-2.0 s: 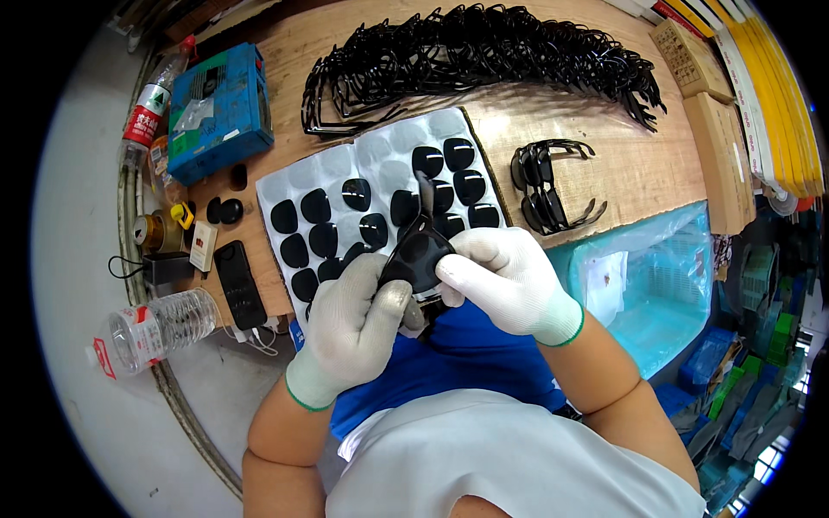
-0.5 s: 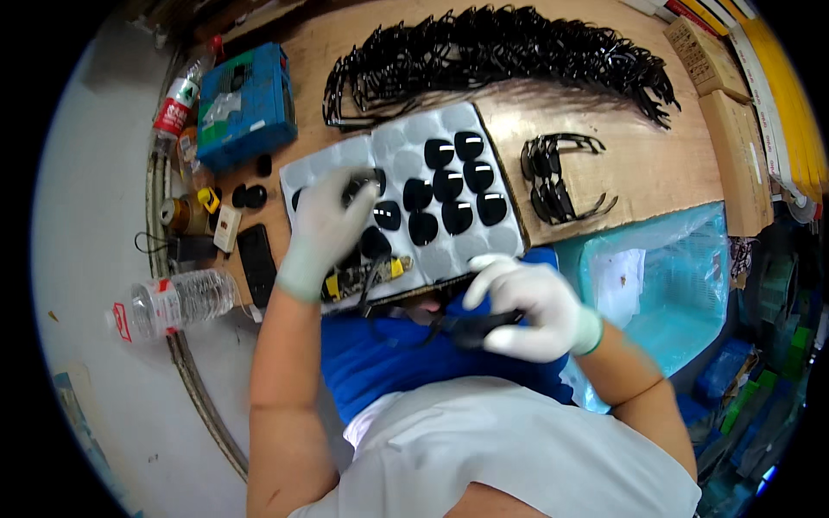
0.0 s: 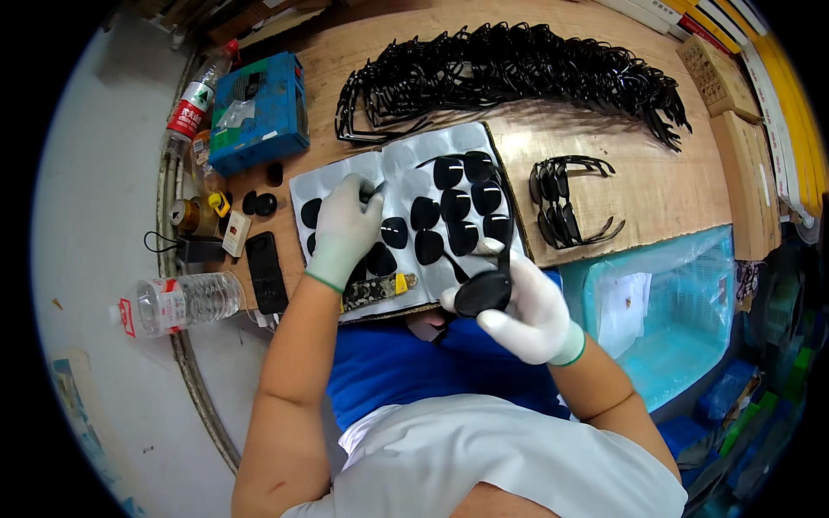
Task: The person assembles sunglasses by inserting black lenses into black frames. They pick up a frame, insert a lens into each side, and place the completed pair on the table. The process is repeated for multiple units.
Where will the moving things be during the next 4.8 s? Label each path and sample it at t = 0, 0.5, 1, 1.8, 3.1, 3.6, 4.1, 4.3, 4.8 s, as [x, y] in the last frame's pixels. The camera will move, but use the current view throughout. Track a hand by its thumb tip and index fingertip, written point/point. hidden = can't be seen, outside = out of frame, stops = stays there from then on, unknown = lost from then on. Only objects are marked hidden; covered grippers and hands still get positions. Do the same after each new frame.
black sunglasses frame: [490, 278] [470, 285] [453, 294] [459, 305] [581, 185] [540, 182] [537, 205] stops
black sunglasses frame: hidden hidden hidden hidden hidden [344, 116] [309, 113] [366, 246] [451, 304]
black lens: [372, 192] [450, 304] [446, 294] [450, 302] hidden hidden hidden hidden hidden
black lens: [448, 171] [448, 171] [448, 171] [448, 171] [448, 171] [448, 171] [451, 194] [453, 289] [461, 300]
left hand: [380, 200]/[365, 191] [432, 302]/[426, 285] [432, 306]/[432, 291] [434, 317]/[439, 308] [414, 253]/[418, 235] [344, 92]/[344, 108] [311, 103]/[322, 102] [372, 255]/[384, 252] [446, 328]/[457, 315]
right hand: [494, 311]/[478, 251] [466, 321]/[455, 309] [474, 306]/[456, 317] [470, 316]/[461, 336] [576, 194]/[577, 196] [538, 185]/[545, 163] [457, 209]/[464, 203] [462, 297]/[465, 272] [483, 303]/[483, 287]

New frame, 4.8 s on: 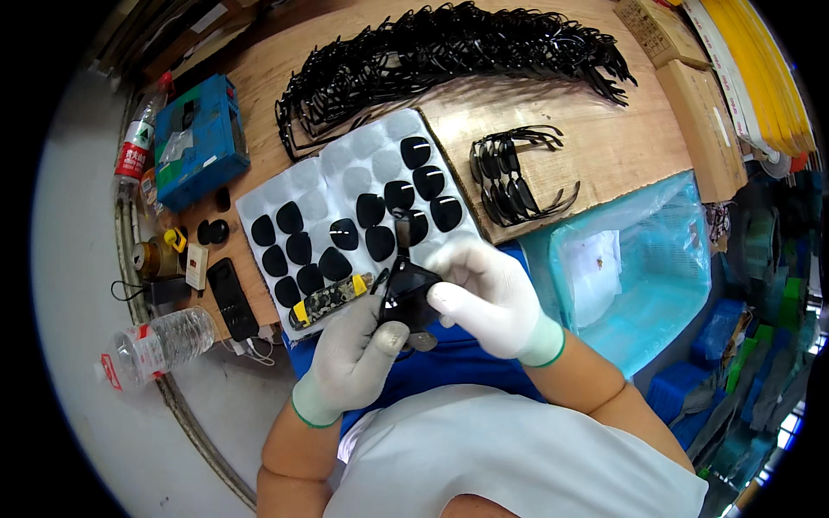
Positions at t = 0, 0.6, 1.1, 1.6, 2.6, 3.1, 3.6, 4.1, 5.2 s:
black sunglasses frame: [404, 298] [407, 302] [403, 298] [382, 286] [370, 286] [369, 278] [367, 272] [380, 292] [383, 297]
black lens: [412, 293] [410, 299] [406, 292] [386, 275] [410, 300] [410, 295] [406, 293] [422, 314] [425, 322]
left hand: [402, 324]/[415, 308] [398, 322]/[409, 321] [391, 318]/[401, 311] [389, 308]/[378, 269] [324, 301]/[304, 254] [317, 281]/[311, 247] [313, 272]/[318, 244] [337, 289]/[343, 264] [322, 283]/[336, 267]
right hand: [436, 292]/[434, 275] [438, 299]/[434, 312] [434, 296]/[430, 315] [411, 298]/[403, 301] [444, 283]/[438, 296] [441, 272]/[431, 292] [446, 272]/[432, 292] [425, 291]/[431, 315] [435, 298]/[417, 317]

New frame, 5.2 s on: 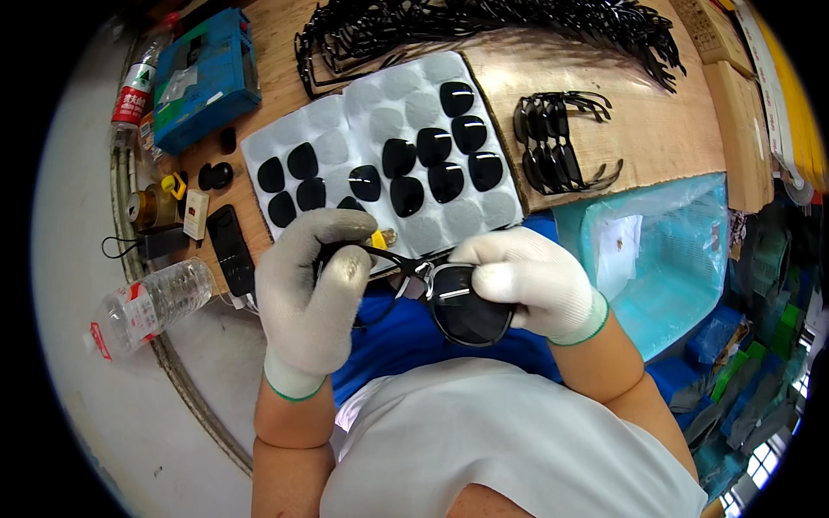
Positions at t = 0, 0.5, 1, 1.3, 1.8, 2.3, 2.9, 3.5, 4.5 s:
black sunglasses frame: [417, 269] [468, 206] [458, 252] [446, 274] [446, 285] [451, 277] [444, 269] [440, 268] [426, 259]
black lens: [469, 306] [489, 242] [472, 289] hidden hidden hidden hidden [470, 304] [455, 278]
black lens: [302, 161] [299, 159] [356, 249] [432, 277] [442, 282] [449, 272] [437, 255] [409, 242] [377, 252]
left hand: [341, 247]/[359, 226] [309, 161]/[284, 155] [372, 252]/[355, 229] [399, 283]/[401, 261] [418, 302]/[420, 282] [418, 285]/[424, 284] [427, 289]/[425, 263] [373, 259]/[393, 239] [372, 297]/[360, 249]
right hand: [483, 278]/[453, 295] [514, 224]/[488, 250] [469, 297]/[442, 225] [457, 314]/[437, 300] [477, 302]/[451, 308] [473, 298]/[444, 293] [454, 290]/[455, 300] [452, 331]/[425, 254] [476, 267]/[460, 274]

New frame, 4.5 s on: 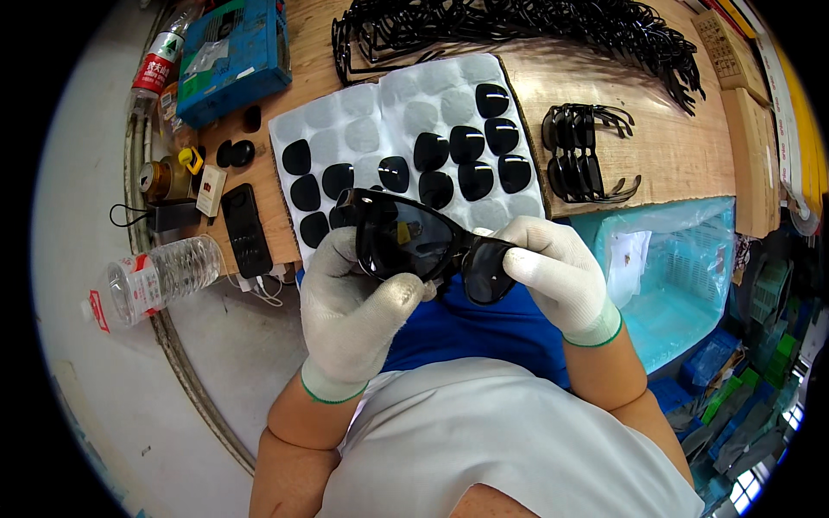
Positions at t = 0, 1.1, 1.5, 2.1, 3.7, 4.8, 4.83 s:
black sunglasses frame: [456, 251] [446, 262] [445, 260] [464, 325] [553, 152] stops
black sunglasses frame: hidden hidden hidden hidden [336, 58] [313, 49] [308, 49]
black lens: [487, 271] [484, 288] [486, 294] hidden hidden hidden hidden
black lens: [405, 241] [402, 260] [397, 257] [443, 310] hidden hidden hidden
black lens: [491, 100] [491, 100] [491, 100] [491, 100] [496, 92] [430, 195] [438, 193]
left hand: [404, 283]/[396, 234] [362, 231]/[400, 243] [351, 229]/[402, 243] [440, 341]/[425, 306] [345, 48]/[346, 52] [309, 29]/[314, 31] [302, 28]/[307, 29]
right hand: [507, 262]/[490, 269] [513, 284]/[509, 290] [523, 294]/[496, 295] [500, 350]/[437, 273] [499, 123]/[512, 102] [438, 233]/[458, 226] [447, 230]/[466, 222]

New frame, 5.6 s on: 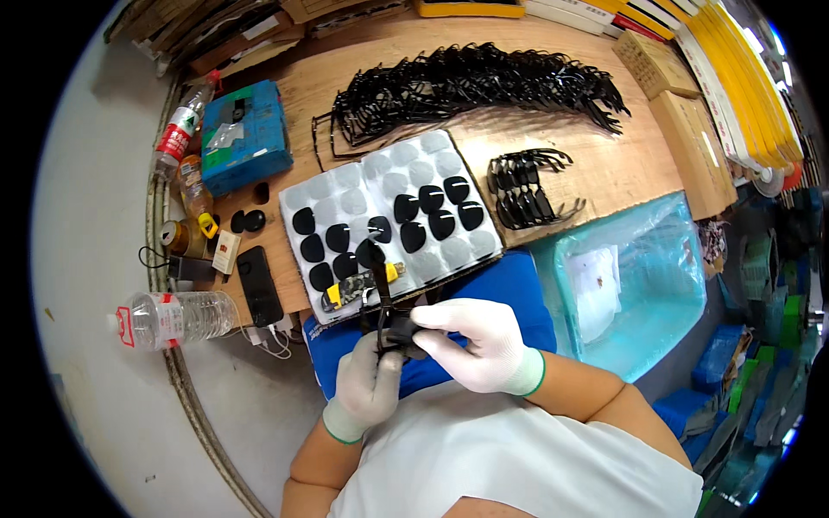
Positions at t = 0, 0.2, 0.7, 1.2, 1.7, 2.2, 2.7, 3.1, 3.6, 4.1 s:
black sunglasses frame: [386, 330] [390, 339] [413, 355] [412, 336] [444, 335] [424, 301] [439, 306] [483, 266] [464, 305] [433, 322]
black lens: [405, 333] [411, 347] [407, 359] [416, 330] [456, 324] [425, 285] [466, 284] [481, 265] [490, 313] hidden
black lens: [303, 221] [303, 221] [303, 221] [303, 221] [303, 221] [303, 221] [301, 226] [300, 219] [352, 275] [431, 316]
left hand: [397, 353]/[398, 336] [400, 361]/[404, 348] [407, 381]/[406, 372] [408, 351]/[410, 347] [449, 347]/[446, 324] [426, 319]/[418, 283] [305, 224]/[280, 226] [306, 217]/[282, 219] [337, 263]/[333, 260] [413, 329]/[420, 317]
right hand: [426, 339]/[413, 321] [428, 343]/[426, 325] [436, 359]/[433, 362] [441, 334]/[439, 335] [470, 343]/[472, 334] [439, 312]/[439, 292] [490, 312]/[492, 311] [485, 307]/[468, 247] [477, 324]/[454, 279] [459, 328]/[437, 330]

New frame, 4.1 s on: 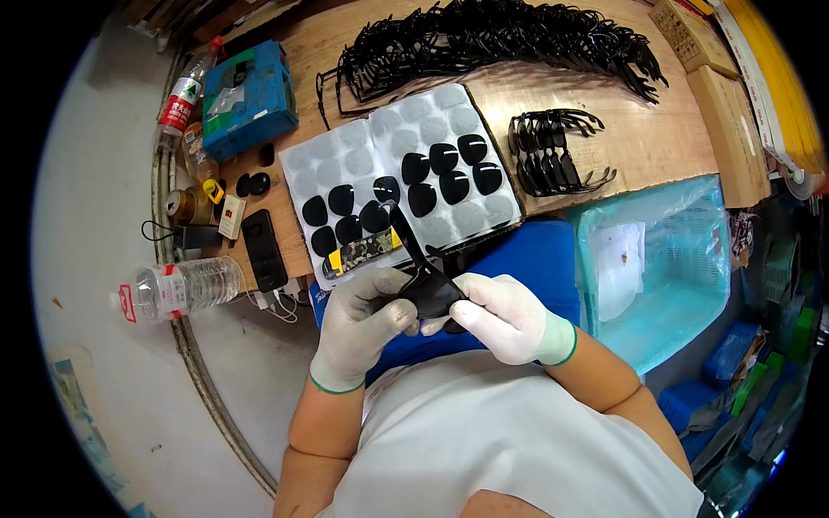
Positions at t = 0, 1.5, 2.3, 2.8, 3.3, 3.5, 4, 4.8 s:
black sunglasses frame: [434, 298] [464, 289] [510, 140] [509, 155] stops
black sunglasses frame: [323, 98] [323, 98] [302, 100] [298, 179] [413, 242] [418, 277] [425, 291] [433, 271]
black lens: [429, 294] [454, 275] hidden hidden hidden hidden hidden hidden
black lens: [414, 168] [414, 168] [414, 168] [413, 187] [421, 251] [423, 276] [429, 290] [438, 264]
left hand: [407, 309]/[418, 294] [438, 300]/[433, 276] [310, 89]/[306, 93] [306, 205]/[309, 191] [413, 272]/[426, 260] [413, 303]/[435, 279] [413, 316]/[425, 300] [435, 289]/[427, 249]
right hand: [459, 310]/[435, 310] [489, 277]/[487, 266] [517, 148]/[520, 128] [420, 202]/[423, 193] [451, 258]/[439, 231] [449, 267]/[439, 272] [454, 297]/[450, 304] [448, 280]/[444, 277]

